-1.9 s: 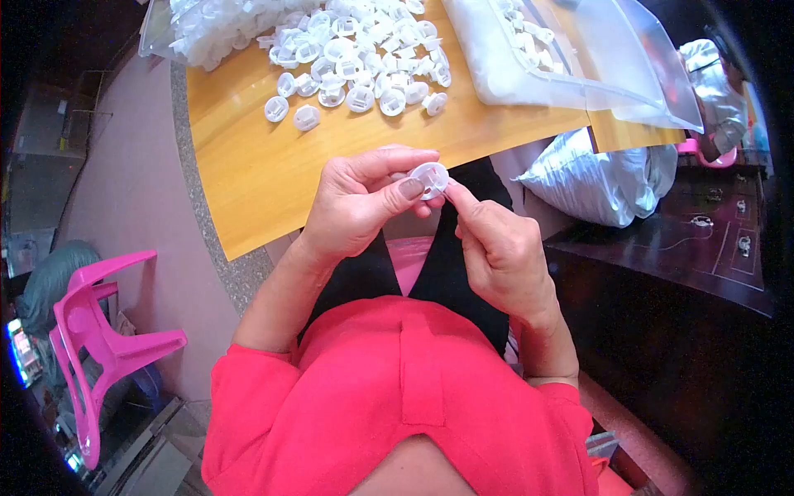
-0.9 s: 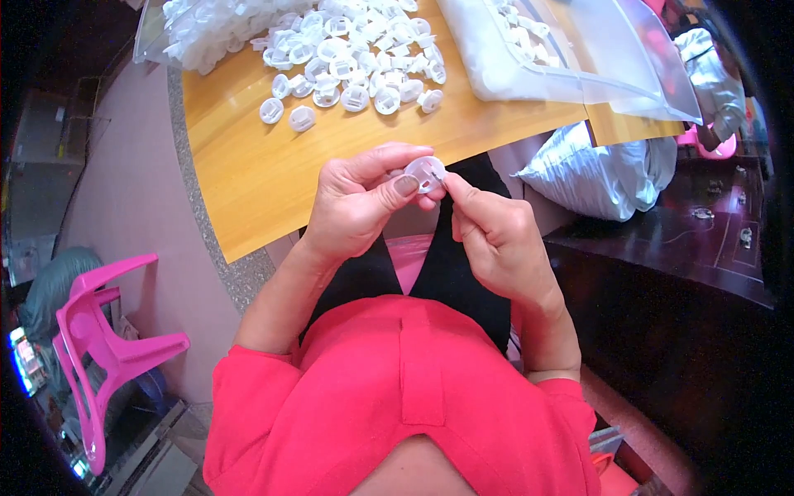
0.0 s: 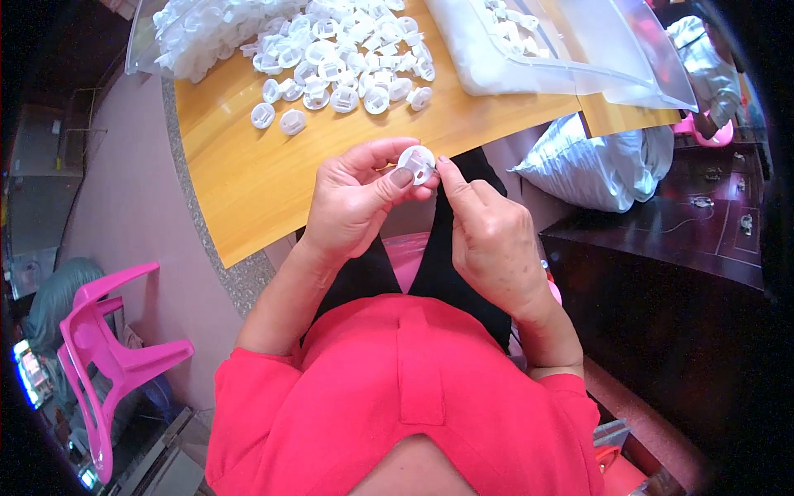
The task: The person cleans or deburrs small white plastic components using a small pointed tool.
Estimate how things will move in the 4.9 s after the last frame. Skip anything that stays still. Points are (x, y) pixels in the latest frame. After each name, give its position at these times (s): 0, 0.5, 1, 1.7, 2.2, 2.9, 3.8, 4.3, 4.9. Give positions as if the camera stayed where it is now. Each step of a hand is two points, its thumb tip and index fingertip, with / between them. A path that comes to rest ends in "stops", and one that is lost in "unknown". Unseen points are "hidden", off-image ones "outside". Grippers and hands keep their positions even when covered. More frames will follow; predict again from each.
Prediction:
small pointed metal tool: (434, 169) (432, 176) (434, 184) (436, 186) (436, 189) (440, 186) (435, 185) (436, 203) (446, 194)
round white plastic component: (417, 165) (419, 175) (419, 177) (423, 183) (423, 186) (422, 183) (423, 176) (430, 193) (428, 185)
left hand: (403, 172)/(416, 143) (413, 183)/(423, 155) (407, 179)/(424, 159) (413, 186)/(428, 163) (416, 192)/(430, 167) (408, 187)/(425, 160) (419, 193)/(420, 157) (433, 206)/(435, 179) (414, 180)/(429, 169)
right hand: (466, 209)/(445, 162) (464, 214)/(446, 169) (471, 226)/(454, 184) (464, 219)/(459, 180) (469, 224)/(453, 190) (475, 226)/(460, 186) (450, 225)/(445, 184) (464, 231)/(460, 198) (486, 225)/(464, 188)

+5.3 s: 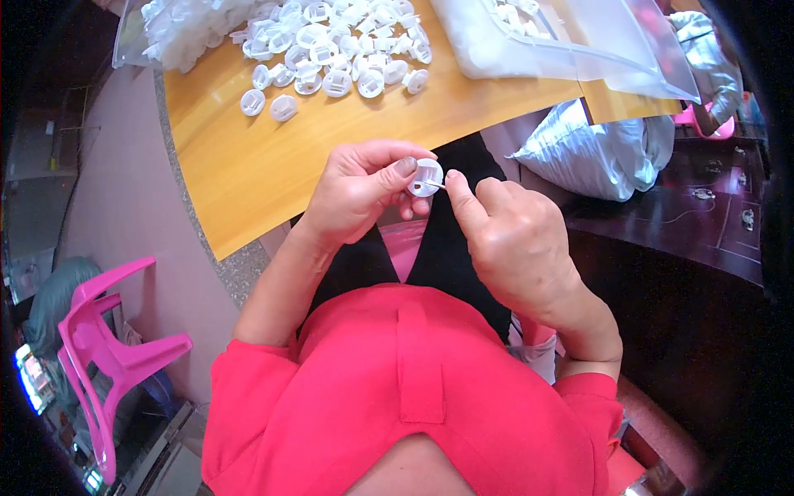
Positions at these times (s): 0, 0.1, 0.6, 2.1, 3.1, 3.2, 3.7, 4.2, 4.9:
small pointed metal tool: (439, 186) (438, 187) (432, 198) (423, 185) (427, 191) (420, 197) (409, 136) (438, 137) (433, 173)
round white plastic component: (252, 103) (252, 103) (252, 103) (252, 103) (254, 99) (252, 102) (385, 150) (431, 169) (420, 163)
left hand: (410, 164)/(432, 159) (413, 165)/(433, 161) (417, 176)/(432, 175) (406, 169)/(418, 165) (255, 95)/(243, 88) (256, 104)/(249, 99) (377, 142)/(374, 131) (414, 171)/(432, 140) (416, 184)/(422, 139)
right hand: (479, 218)/(459, 178) (476, 219)/(458, 179) (467, 225)/(457, 188) (460, 209)/(454, 196) (453, 212)/(445, 193) (447, 218)/(439, 198) (410, 174)/(408, 143) (452, 169)/(441, 146) (460, 212)/(445, 171)

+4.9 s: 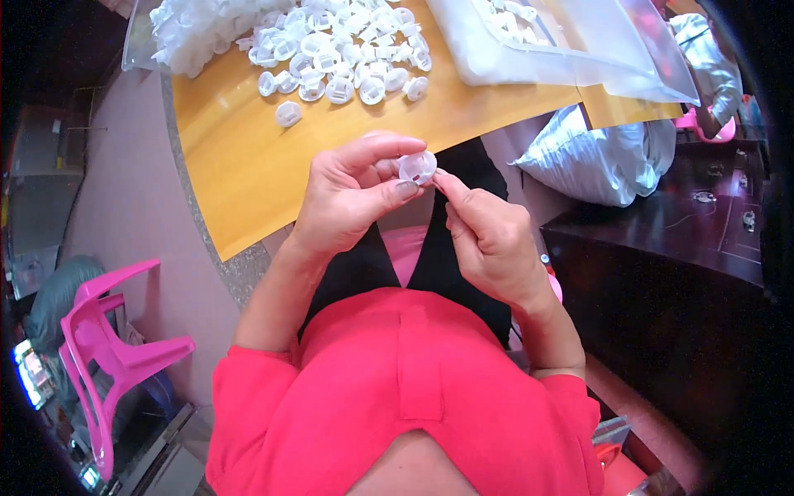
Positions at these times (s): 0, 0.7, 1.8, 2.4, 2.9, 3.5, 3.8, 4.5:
round white plastic component: (417, 167) (418, 168) (425, 167) (422, 174) (423, 182) (421, 176) (422, 176) (417, 166)
left hand: (413, 187)/(420, 144) (415, 185)/(419, 147) (408, 168)/(422, 144) (414, 178)/(422, 155) (420, 184)/(428, 164) (407, 176)/(423, 156) (413, 180)/(424, 157) (410, 179)/(414, 145)
right hand: (457, 216)/(442, 175) (457, 213)/(440, 171) (474, 209)/(456, 166) (467, 211)/(455, 170) (473, 215)/(460, 184) (470, 216)/(462, 177) (464, 211)/(462, 191) (453, 213)/(443, 182)

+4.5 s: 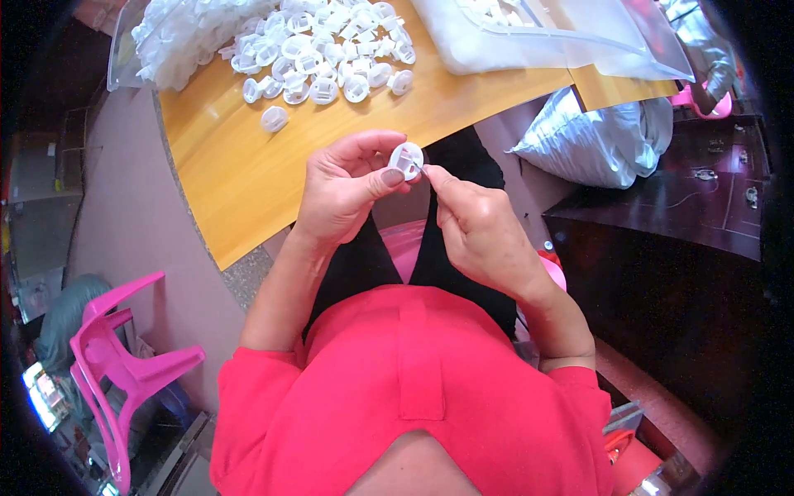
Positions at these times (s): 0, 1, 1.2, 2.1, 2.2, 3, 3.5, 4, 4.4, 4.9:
small pointed metal tool: (419, 169) (424, 185) (427, 194) (428, 187) (426, 188) (430, 193) (429, 177) (433, 189) (433, 162) (435, 167)
round white plastic component: (406, 161) (415, 175) (422, 187) (417, 179) (418, 180) (420, 184) (401, 172) (233, 31) (398, 141) (412, 159)
left hand: (399, 175)/(401, 140) (416, 187)/(419, 158) (426, 194)/(430, 174) (402, 165)/(420, 158) (403, 167)/(421, 161) (410, 170)/(423, 170) (383, 154)/(404, 153) (190, 33)/(220, 13) (372, 133)/(391, 110) (392, 155)/(408, 137)
right hand: (446, 207)/(434, 176) (456, 217)/(444, 183) (457, 221)/(455, 203) (465, 213)/(448, 174) (464, 215)/(446, 177) (463, 216)/(457, 200) (467, 203)/(453, 179) (460, 211)/(448, 189) (471, 198)/(451, 157) (465, 201)/(455, 171)

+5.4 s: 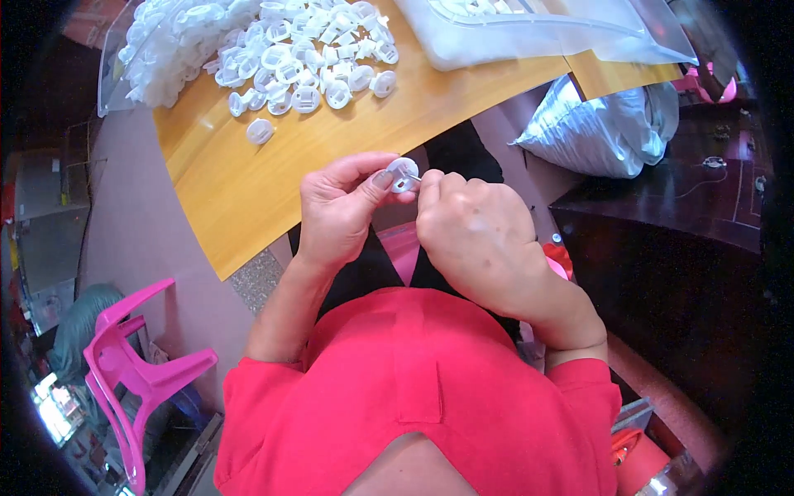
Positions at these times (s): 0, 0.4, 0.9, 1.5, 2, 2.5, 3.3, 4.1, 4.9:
small pointed metal tool: (416, 179) (419, 180) (423, 176) (427, 173) (420, 192) (418, 197) (413, 164) (408, 155) (432, 142)
round white plastic component: (402, 175) (405, 178) (398, 168) (407, 170) (407, 182) (409, 191) hidden hidden hidden
round white plastic component: (237, 104) (237, 104) (237, 104) (237, 104) (237, 104) (237, 104) (237, 104) (347, 145) (414, 173)
left hand: (388, 174)/(399, 158) (393, 174)/(404, 162) (376, 160)/(396, 148) (385, 169)/(399, 154) (392, 171)/(407, 166) (400, 177)/(410, 176) (228, 80)/(220, 72) (352, 144)/(355, 123) (388, 172)/(405, 156)
right hand: (444, 209)/(444, 197) (452, 207)/(446, 199) (458, 205)/(456, 199) (457, 200)/(458, 194) (453, 209)/(449, 201) (452, 219)/(447, 210) (439, 182)/(436, 173) (415, 186)/(404, 151) (430, 175)/(425, 156)

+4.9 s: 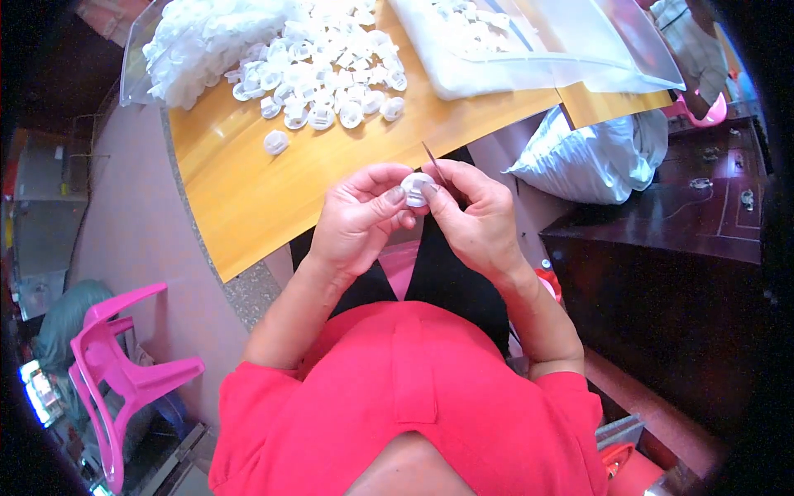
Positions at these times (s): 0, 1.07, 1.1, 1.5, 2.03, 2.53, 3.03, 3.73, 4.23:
small pointed metal tool: (434, 162) (427, 176) (424, 180) (418, 200) (421, 197) (420, 184) (420, 185) (422, 185) hidden
round white plastic component: (417, 190) (401, 186) (398, 185) (403, 192) (406, 193) (404, 182) (405, 182) (407, 181) hidden
left hand: (395, 187)/(410, 174) (388, 194)/(404, 161) (385, 192)/(400, 158) (394, 203)/(411, 166) (397, 205)/(414, 171) (394, 191)/(409, 159) unknown
right hand: (432, 192)/(428, 175) (446, 206)/(435, 181) (448, 212)/(436, 185) (450, 233)/(426, 191) (448, 228)/(426, 195) (450, 218)/(429, 184) (454, 219)/(431, 179) (452, 222)/(433, 177) unknown

